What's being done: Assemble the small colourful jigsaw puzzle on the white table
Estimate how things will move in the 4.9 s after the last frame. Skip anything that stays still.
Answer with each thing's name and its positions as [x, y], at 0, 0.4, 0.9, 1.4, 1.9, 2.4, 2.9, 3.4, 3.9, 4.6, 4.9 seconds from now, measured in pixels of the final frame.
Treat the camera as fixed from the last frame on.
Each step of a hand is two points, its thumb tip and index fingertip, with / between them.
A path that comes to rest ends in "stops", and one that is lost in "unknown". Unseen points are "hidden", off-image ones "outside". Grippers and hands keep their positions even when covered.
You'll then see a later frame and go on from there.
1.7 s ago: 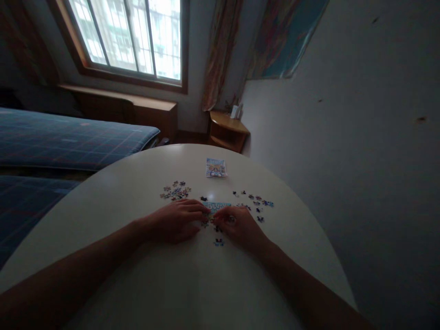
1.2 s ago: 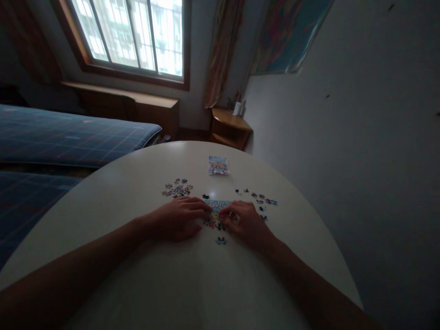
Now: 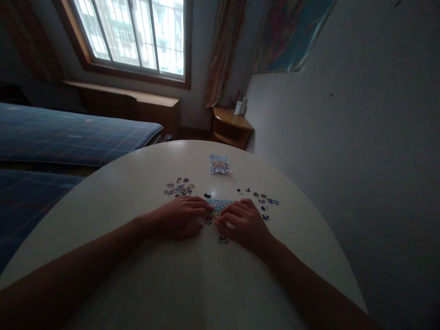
left hand: [199, 227]/[211, 221] [199, 226]/[211, 222] [199, 227]/[210, 222] [201, 229]/[215, 223] [204, 244]/[224, 233] [205, 251]/[221, 235] stops
right hand: [218, 220]/[220, 224] [217, 222]/[221, 225] [217, 222]/[221, 225] [227, 230]/[230, 228] [227, 231]/[226, 232] [227, 231]/[226, 232] [227, 232]/[225, 232] [265, 196]/[263, 195] [267, 195]/[265, 194] [275, 199]/[273, 201] [275, 201]/[274, 202]

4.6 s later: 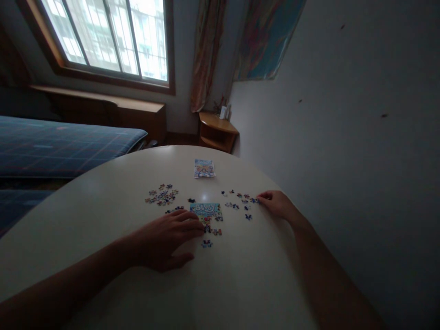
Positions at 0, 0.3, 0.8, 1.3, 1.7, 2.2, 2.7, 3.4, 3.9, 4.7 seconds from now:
left hand: [191, 257]/[208, 238] [191, 257]/[208, 238] [191, 256]/[208, 238] [191, 257]/[208, 238] [192, 257]/[208, 239] [193, 224]/[200, 225] [168, 206]/[168, 206] [164, 209]/[165, 207] [157, 202]/[157, 202] [158, 198]/[160, 197]
right hand: [258, 198]/[257, 200] [258, 200]/[257, 201] [254, 205]/[253, 206] [240, 201]/[240, 201] [227, 202]/[224, 192] [225, 206]/[221, 197] [219, 222]/[213, 208] stops

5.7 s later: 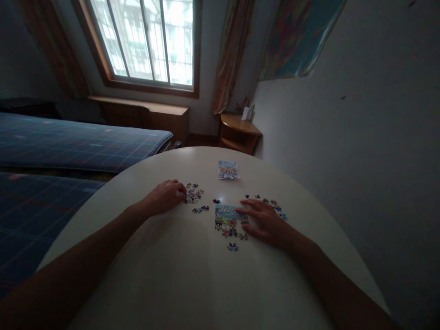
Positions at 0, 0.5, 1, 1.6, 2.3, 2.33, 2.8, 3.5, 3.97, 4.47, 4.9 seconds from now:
multicoloured jigsaw piece: hidden hidden [192, 194] [226, 226] [232, 223] [232, 223] [232, 222] [233, 222] [220, 241] [218, 245] [217, 247]
dark blue patterned jigsaw piece: hidden hidden hidden hidden hidden hidden [184, 192] [192, 191] [209, 237] stops
left hand: [185, 197]/[185, 195] [185, 198]/[184, 195] [192, 195]/[193, 197] [224, 225]/[221, 226] [189, 190]/[189, 191] [189, 190]/[189, 191] [185, 191]/[183, 193] [191, 193]/[192, 192] [207, 236]/[208, 239] [186, 194]/[183, 193] [185, 198]/[183, 198]
right hand: [244, 226]/[236, 211] [244, 226]/[236, 211] [245, 225]/[237, 208] [225, 228]/[225, 230] [233, 223]/[232, 225] [233, 223]/[232, 225] [232, 224]/[232, 227] [234, 222]/[233, 227] [226, 242]/[223, 243] [224, 246]/[221, 245] [226, 238]/[225, 239]

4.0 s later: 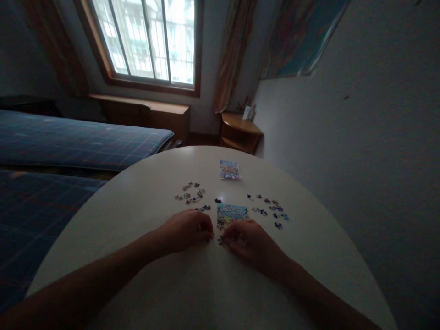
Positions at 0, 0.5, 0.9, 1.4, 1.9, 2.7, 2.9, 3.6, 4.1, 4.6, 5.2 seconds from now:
orange patterned jigsaw piece: hidden hidden hidden [185, 195] [185, 196] [227, 224] [232, 220] [233, 228] [233, 230] stops
left hand: [209, 236]/[209, 238] [187, 194]/[184, 193] [186, 197]/[184, 197] [185, 196]/[184, 194] [184, 198]/[183, 197] [225, 222]/[224, 226] [223, 225]/[222, 228] [225, 235]/[230, 232] [224, 236]/[230, 235] [225, 252]/[237, 239] [225, 258]/[235, 240]
right hand: [228, 242]/[224, 242] [225, 246]/[222, 245] [227, 238]/[226, 238] [232, 229]/[230, 231] [233, 228]/[231, 230] [230, 225]/[230, 225] [236, 219]/[234, 219] [237, 230]/[233, 230] [236, 237]/[235, 233] [237, 241]/[237, 236] [238, 249]/[242, 243]

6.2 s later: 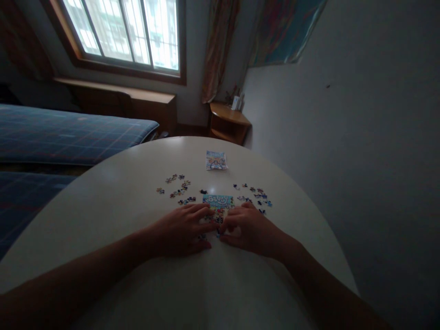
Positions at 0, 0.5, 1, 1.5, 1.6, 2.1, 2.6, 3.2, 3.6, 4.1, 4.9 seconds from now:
left hand: [210, 246]/[222, 228] [206, 236]/[217, 221] [186, 232]/[192, 224] [194, 225]/[200, 228] [195, 221]/[203, 227] [196, 226]/[197, 227] [195, 228]/[202, 230] [194, 225]/[202, 226] [194, 227]/[198, 225] [195, 224]/[198, 227] [188, 223]/[191, 224]
right hand: [224, 238]/[224, 236] [223, 240]/[224, 244] [222, 228]/[222, 231] [213, 238]/[210, 231] [207, 244]/[206, 235] [206, 241]/[205, 236] [205, 237]/[206, 234] [208, 237]/[208, 234] [207, 236]/[205, 226] [205, 233]/[203, 231] [206, 236]/[204, 230]

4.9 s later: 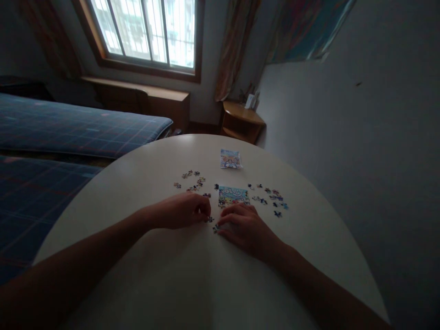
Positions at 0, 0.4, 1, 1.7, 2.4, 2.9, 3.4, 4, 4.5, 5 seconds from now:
multicoloured jigsaw piece: [216, 228] [217, 229] [215, 231] [215, 231] [216, 236] [219, 221] [223, 222] [224, 215] stops
dark blue patterned jigsaw piece: [210, 219] [210, 226] [213, 227] [209, 226] [212, 232] [218, 215] [222, 216] [225, 208] stops
left hand: [204, 218]/[207, 219] [202, 223]/[207, 227] [208, 221]/[211, 224] [201, 222]/[206, 226] [206, 226]/[211, 231] [216, 217]/[217, 220] [222, 219]/[221, 218] [223, 212]/[220, 210] [219, 213]/[217, 208] [217, 212]/[221, 207]
right hand: [220, 232]/[219, 227] [221, 232]/[221, 228] [217, 237]/[220, 227] [218, 234]/[217, 226] [225, 237]/[219, 232] [226, 219]/[222, 216] [226, 216]/[220, 212] [226, 214]/[225, 205] [229, 213]/[228, 206] [231, 217]/[230, 213]

